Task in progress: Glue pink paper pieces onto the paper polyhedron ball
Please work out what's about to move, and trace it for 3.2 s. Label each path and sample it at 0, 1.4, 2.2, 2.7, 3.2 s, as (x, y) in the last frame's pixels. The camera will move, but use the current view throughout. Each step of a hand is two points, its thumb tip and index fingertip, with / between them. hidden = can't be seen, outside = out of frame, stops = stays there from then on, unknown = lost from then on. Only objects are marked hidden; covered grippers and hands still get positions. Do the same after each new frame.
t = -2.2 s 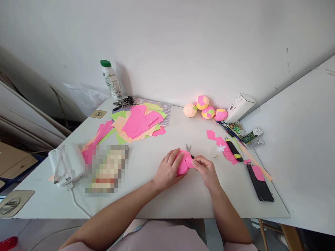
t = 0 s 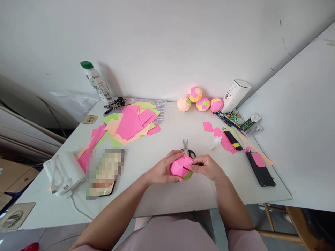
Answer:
left hand: (182, 180)/(187, 154) (181, 172)/(183, 152) (182, 172)/(182, 150) (182, 171)/(183, 152) (182, 176)/(182, 149)

